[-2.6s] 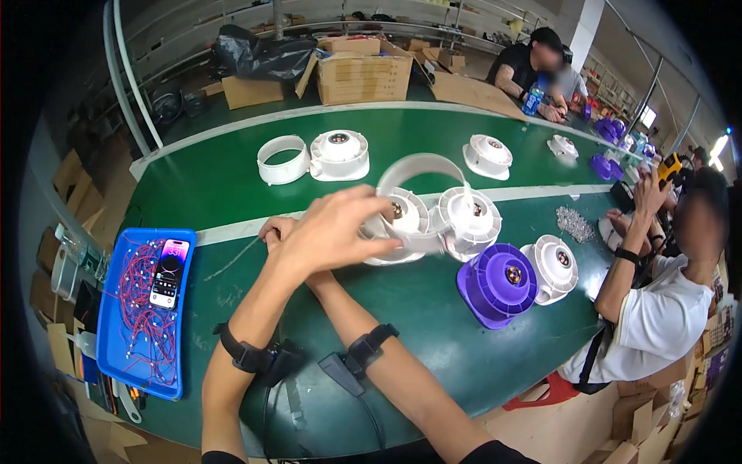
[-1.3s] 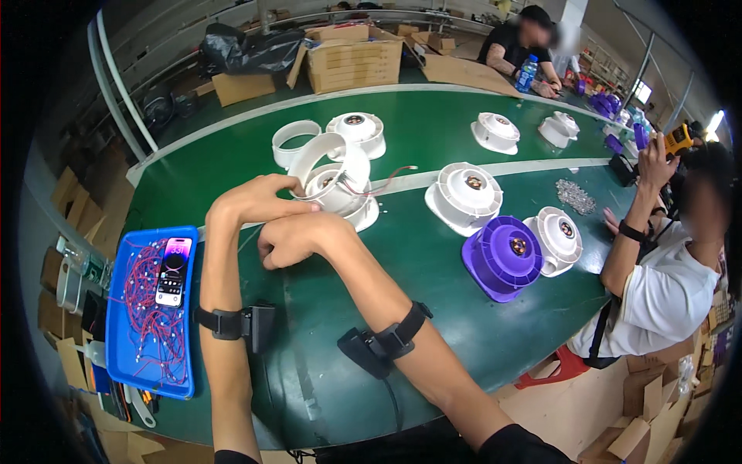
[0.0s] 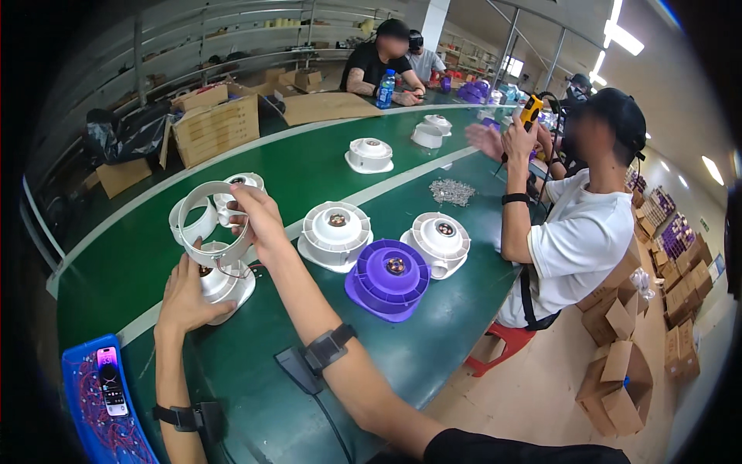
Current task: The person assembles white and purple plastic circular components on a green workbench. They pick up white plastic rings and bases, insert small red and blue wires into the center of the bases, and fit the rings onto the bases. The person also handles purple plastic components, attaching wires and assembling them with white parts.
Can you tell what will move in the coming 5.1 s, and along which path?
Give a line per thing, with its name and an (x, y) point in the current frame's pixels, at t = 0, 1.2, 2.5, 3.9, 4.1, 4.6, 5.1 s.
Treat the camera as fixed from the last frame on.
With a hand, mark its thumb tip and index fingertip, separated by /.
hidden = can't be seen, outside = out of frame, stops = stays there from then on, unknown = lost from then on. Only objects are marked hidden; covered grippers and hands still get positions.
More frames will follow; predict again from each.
white plastic ring with red wire: (216, 223) (201, 208) (170, 216) (149, 213) (163, 209) (153, 231) (162, 206)
white round plastic base: (220, 283) (222, 345) stops
left hand: (227, 310)/(193, 238) (205, 287)/(198, 245) (167, 228)/(131, 200) (109, 231)/(104, 209) (113, 229)/(104, 202) (122, 248)/(119, 195) (118, 221)/(121, 203)
right hand: (233, 186)/(231, 187) (210, 179)/(217, 161) (165, 189)/(196, 154) (172, 177)/(183, 148) (214, 155)/(196, 148) (203, 163)/(178, 178) (163, 187)/(191, 149)

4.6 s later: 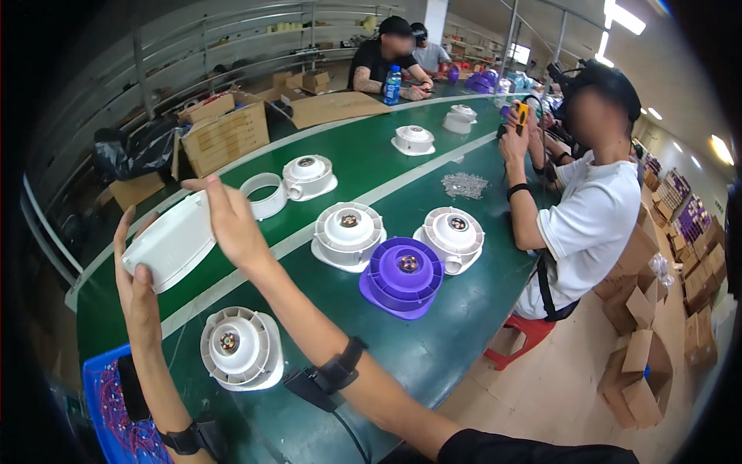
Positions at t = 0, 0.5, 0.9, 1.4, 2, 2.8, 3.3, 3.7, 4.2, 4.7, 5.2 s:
white plastic ring with red wire: (172, 241) (174, 219) (180, 210) (170, 210) (184, 230) (146, 265) stops
white round plastic base: (241, 347) (241, 347) (241, 347) (241, 347) (241, 347) (241, 347) (256, 346) (218, 254) (165, 274) stops
left hand: (141, 260)/(136, 209) (136, 235)/(138, 216) (157, 240)/(144, 211) (145, 251)/(125, 222) (153, 241)/(151, 235) (184, 297)/(168, 270) (267, 380)/(252, 303) (235, 247)/(223, 213) (249, 273)/(249, 260) (244, 303)/(241, 279) (163, 351)/(161, 365)
right hand: (215, 174)/(193, 189) (177, 200)/(203, 162) (225, 163)/(208, 175) (223, 172)/(209, 171) (206, 206)/(212, 197) (238, 256)/(231, 250) (268, 226)/(258, 225) (270, 221)/(263, 219) (254, 244)/(249, 244) stops

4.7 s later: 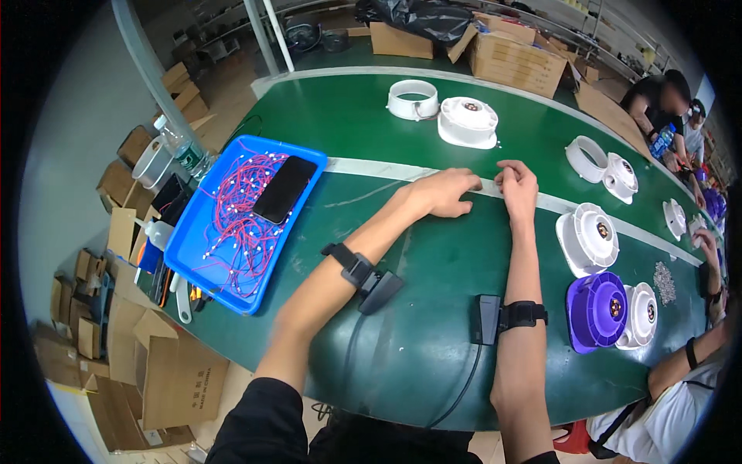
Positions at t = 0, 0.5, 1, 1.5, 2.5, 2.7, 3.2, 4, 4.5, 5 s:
left hand: (465, 207)/(475, 187) (350, 183)/(333, 191) (357, 193)/(336, 204) (349, 190)/(333, 199) (427, 189)/(429, 191) (428, 190)/(429, 191) (425, 192)/(425, 192) (355, 189)/(335, 192) (352, 191)/(331, 195) (351, 194)/(330, 197)

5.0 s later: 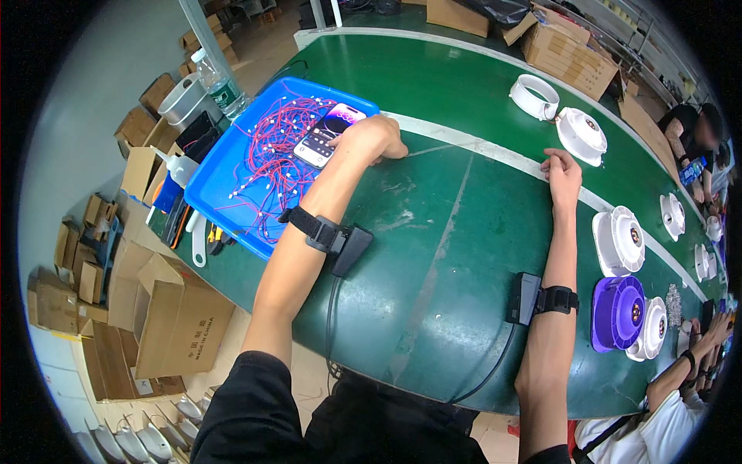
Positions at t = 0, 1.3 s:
left hand: (398, 152)/(374, 152) (444, 175)/(432, 164)
right hand: (553, 158)/(544, 151) (615, 152)/(613, 146)

